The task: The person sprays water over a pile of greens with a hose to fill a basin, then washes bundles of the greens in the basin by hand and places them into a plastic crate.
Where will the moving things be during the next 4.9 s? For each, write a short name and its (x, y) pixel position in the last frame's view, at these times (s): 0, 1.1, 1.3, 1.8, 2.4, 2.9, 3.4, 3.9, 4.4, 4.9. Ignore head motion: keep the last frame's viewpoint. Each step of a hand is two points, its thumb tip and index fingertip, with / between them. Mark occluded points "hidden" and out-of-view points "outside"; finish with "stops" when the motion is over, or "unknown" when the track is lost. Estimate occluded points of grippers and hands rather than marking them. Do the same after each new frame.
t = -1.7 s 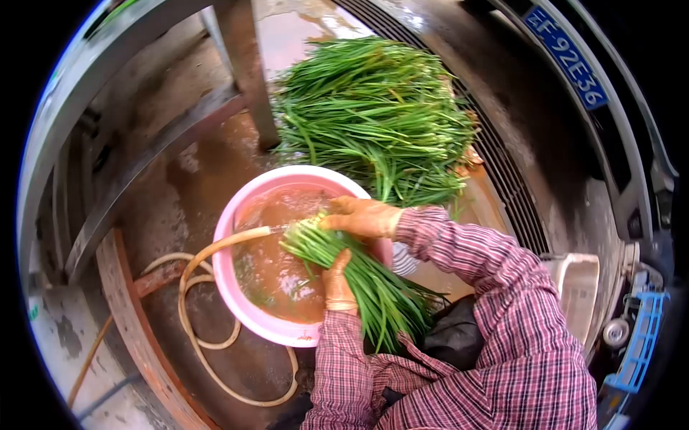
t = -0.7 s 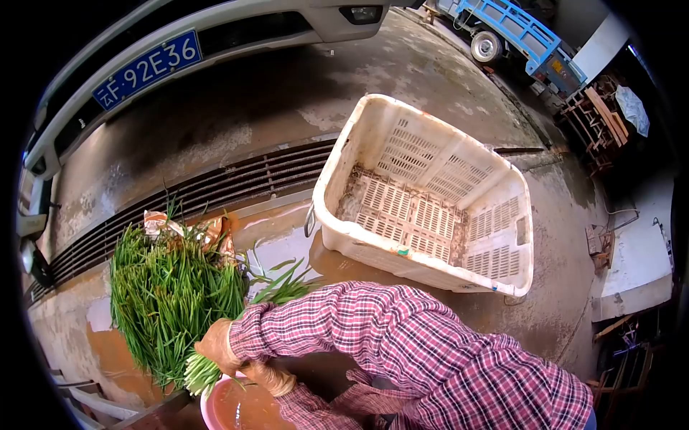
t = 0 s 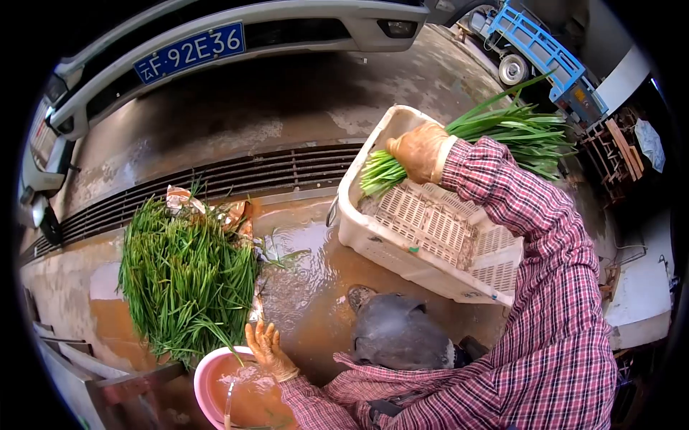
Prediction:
bundle of long green leaves: (468, 145) (421, 149) (416, 150) (391, 151) (397, 148) stops
bundle of long green leaves: hidden hidden hidden hidden hidden (195, 324) (225, 330) (225, 335) (225, 317) (250, 327)
left hand: (261, 336)/(247, 326) (290, 307)/(281, 306) (292, 304)/(281, 302) (281, 310)/(272, 310) (233, 350)/(223, 355) (204, 319)/(219, 312) (235, 318)/(240, 313) (247, 318)/(255, 312) (243, 313)/(245, 299) (281, 314)/(285, 310)
right hand: (415, 163)/(405, 150) (384, 178)/(373, 173) (385, 183)/(372, 180) (391, 149)/(394, 144) (181, 312)/(160, 293) (226, 304)/(211, 296) (216, 305)/(213, 292) (258, 330)/(254, 309) (262, 316)/(246, 299) (298, 335)/(287, 314)

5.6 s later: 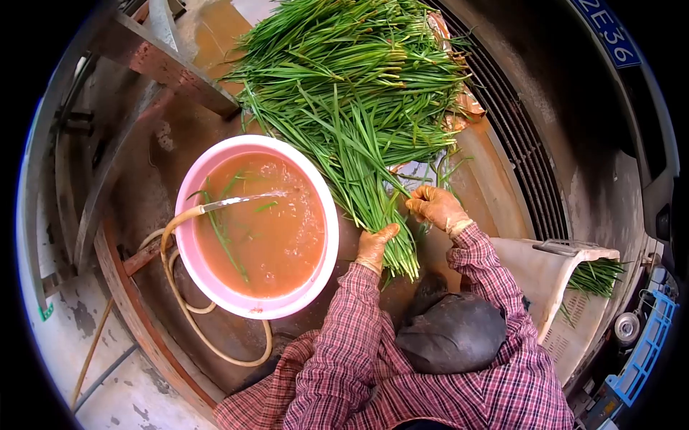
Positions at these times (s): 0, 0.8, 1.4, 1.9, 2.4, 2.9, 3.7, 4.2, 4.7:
bundle of long green leaves: (364, 191) (371, 180) (370, 183) (368, 191) (373, 193) (357, 195) (369, 199) (379, 218) (431, 211)
left hand: (397, 224)/(392, 217) (397, 226)/(384, 214) (379, 223)/(376, 215) (404, 237)/(396, 227) (395, 236)/(395, 232) (382, 232)/(382, 226) (375, 229)/(386, 228) (397, 242)/(400, 239) (457, 231)/(453, 221)
right hand: (410, 203)/(412, 206) (363, 218)/(378, 210) (361, 213)/(370, 206) (394, 193)/(400, 199) (409, 239)/(414, 237) (423, 186)/(429, 170) (385, 254)/(390, 229) (396, 287)/(402, 257) (449, 303)/(486, 248)

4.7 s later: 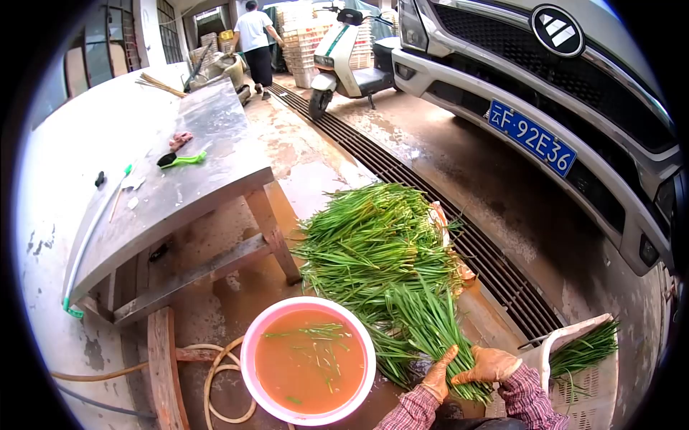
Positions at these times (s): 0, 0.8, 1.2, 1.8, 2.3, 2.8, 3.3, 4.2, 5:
bundle of long green leaves: (436, 339) (301, 343) (310, 336) (303, 337) (304, 336) (285, 324) (282, 356) (262, 342) (259, 366)
left hand: (454, 346)/(454, 348) (325, 376)/(307, 359) (328, 372)/(314, 357) (292, 356)/(269, 345) (307, 331)/(302, 323) (295, 334)/(281, 315) (301, 380)/(287, 351) (264, 330)/(262, 327) (228, 360)/(230, 361)
right hand: (453, 383)/(477, 353) (329, 384)/(323, 358) (330, 382)/(326, 360) (319, 346)/(343, 338) (303, 322)/(307, 315) (284, 333)/(283, 318) (307, 376)/(288, 347) (308, 369)/(310, 339) (306, 341)/(317, 339)

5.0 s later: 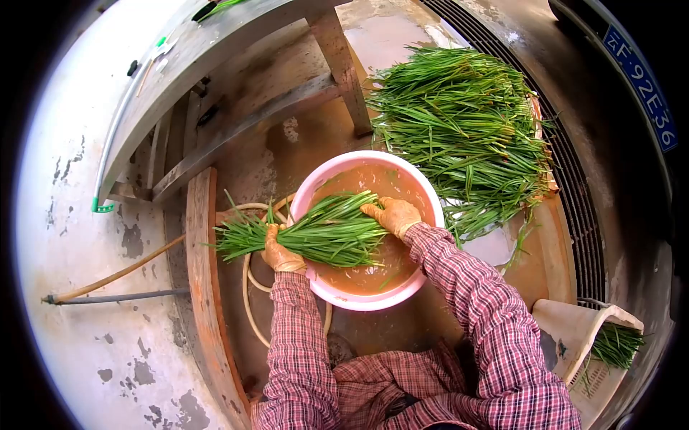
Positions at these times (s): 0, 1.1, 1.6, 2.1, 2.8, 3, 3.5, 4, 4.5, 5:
bundle of long green leaves: (307, 232) (311, 228) (335, 218) (342, 209) (352, 208) (312, 182) (280, 158) (305, 180) (320, 195) (271, 207)
left hand: (271, 225)/(273, 225) (308, 214)/(301, 209) (335, 203)/(316, 191) (345, 198)/(336, 195) (341, 197)/(331, 187) (304, 156)/(300, 149) (223, 115)/(228, 107) (222, 156)/(230, 145) (213, 177)/(221, 168) (191, 195)/(196, 187)
right hand: (368, 207)/(381, 206) (368, 227)/(369, 206) (389, 204)/(392, 193) (435, 207)/(432, 197) (467, 218)/(469, 206) (470, 210)/(472, 200) (468, 176)/(467, 141) (414, 210)/(419, 200) (423, 203)/(420, 141) (419, 211)/(419, 221)

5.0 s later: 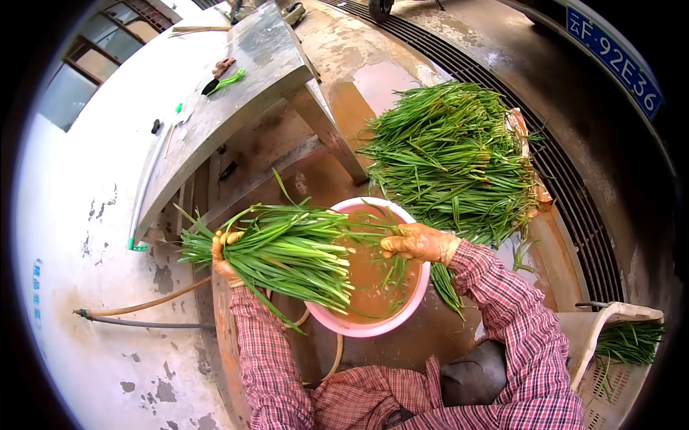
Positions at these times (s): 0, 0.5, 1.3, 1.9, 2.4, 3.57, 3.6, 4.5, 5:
bundle of long green leaves: (274, 249) (273, 248) (286, 255) (302, 258) (305, 257) (272, 246) (269, 247) (292, 245) (333, 270)
left hand: (213, 240)/(216, 234) (225, 231)/(228, 227) (263, 236)/(276, 220) (290, 237)/(304, 226) (294, 239)/(306, 222) (240, 222)/(245, 210) (236, 223)/(241, 211) (266, 220)/(268, 217) (319, 259)/(318, 258)
right hand: (382, 243)/(389, 252) (471, 221)/(478, 187) (319, 235)/(307, 179) (350, 223)/(353, 204) (415, 208)/(413, 182) (469, 199)/(472, 173) (468, 201)/(471, 174) (339, 248)/(345, 246) (363, 242)/(369, 236)

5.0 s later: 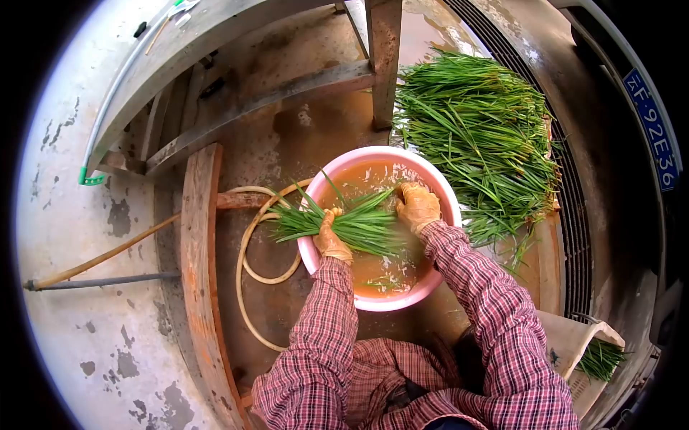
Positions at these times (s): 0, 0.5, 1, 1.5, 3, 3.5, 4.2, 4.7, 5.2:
bundle of long green leaves: (344, 226) (338, 229) (346, 231) (342, 218) (359, 222) (363, 226) (406, 193) (503, 153) (505, 159)
left hand: (330, 210)/(328, 209) (329, 211)/(330, 208) (328, 208)/(328, 205) (304, 203)/(308, 201) (351, 203)/(346, 196) (375, 205)/(361, 188) (424, 196)/(402, 162) (338, 175)/(340, 148) (389, 191)/(372, 164)
right hand: (393, 202)/(396, 194) (364, 232)/(375, 198) (374, 229)/(377, 206) (432, 205)/(429, 194) (388, 248)/(393, 192) (371, 264)/(373, 188) (403, 223)/(407, 172) (496, 154)/(493, 114) (513, 155)/(504, 109)

